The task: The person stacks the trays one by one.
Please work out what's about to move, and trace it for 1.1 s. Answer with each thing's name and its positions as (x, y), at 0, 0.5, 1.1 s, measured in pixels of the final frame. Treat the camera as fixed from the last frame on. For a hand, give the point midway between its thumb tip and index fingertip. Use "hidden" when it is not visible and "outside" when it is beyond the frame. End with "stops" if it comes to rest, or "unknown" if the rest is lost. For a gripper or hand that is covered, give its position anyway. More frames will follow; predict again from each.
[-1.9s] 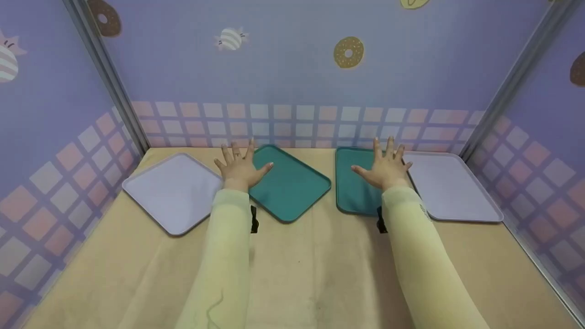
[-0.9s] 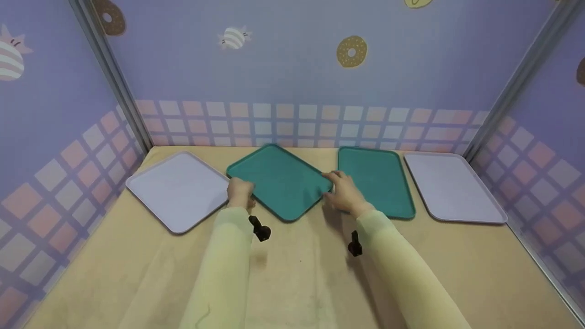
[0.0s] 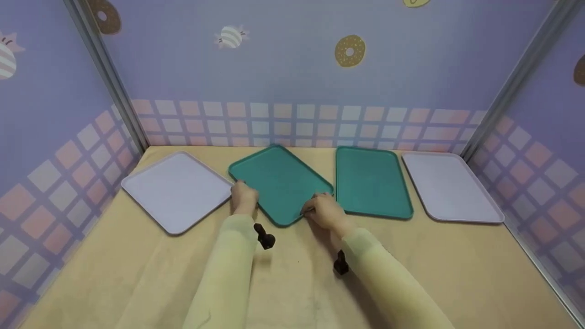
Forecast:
teal tray: (282, 185) (283, 193) (282, 199)
right hand: (300, 210) (291, 219) (320, 193)

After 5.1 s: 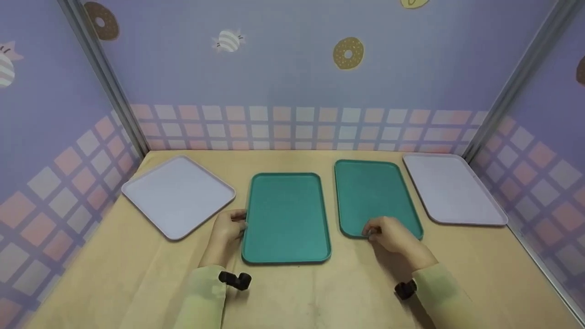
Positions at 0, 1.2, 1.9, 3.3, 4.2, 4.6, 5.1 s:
teal tray: (375, 198) (377, 214) (377, 215) (378, 217) (367, 211) (351, 207) (323, 207)
left hand: (243, 214) (259, 201) (332, 199) (332, 203) (320, 197) (304, 195) (278, 195)
right hand: (364, 233) (370, 245) (409, 200) (411, 210) (403, 204) (387, 200) (359, 199)

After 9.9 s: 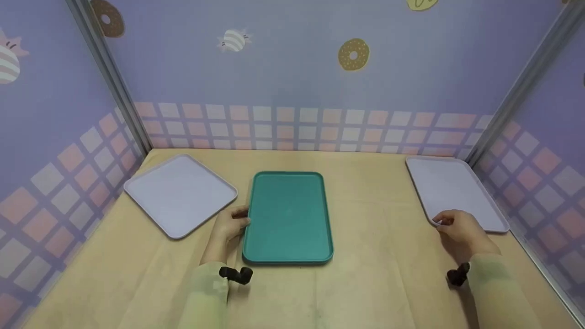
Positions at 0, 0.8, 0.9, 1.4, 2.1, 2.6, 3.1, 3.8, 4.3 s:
lavender tray: (453, 194) (438, 199) (435, 200) (414, 204) (394, 212) (390, 215) stops
left hand: (246, 208) (245, 208) (245, 208) (246, 209) (246, 209) (245, 209) (256, 193) (335, 200) unknown
right hand: (432, 223) (407, 225) (404, 226) (386, 231) (369, 243) (368, 247) (406, 209) (433, 201) unknown

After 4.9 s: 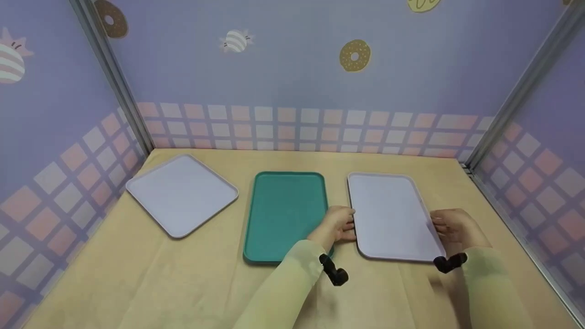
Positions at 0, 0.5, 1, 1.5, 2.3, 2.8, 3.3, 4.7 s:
lavender tray: (392, 217) (392, 218) (393, 217) (391, 218) (368, 207) (344, 204) (318, 205) hidden
left hand: (349, 207) (348, 210) (350, 209) (348, 209) (323, 200) (299, 199) (274, 199) unknown
right hand: (425, 215) (424, 219) (424, 216) (424, 213) (404, 203) (379, 200) (354, 201) unknown

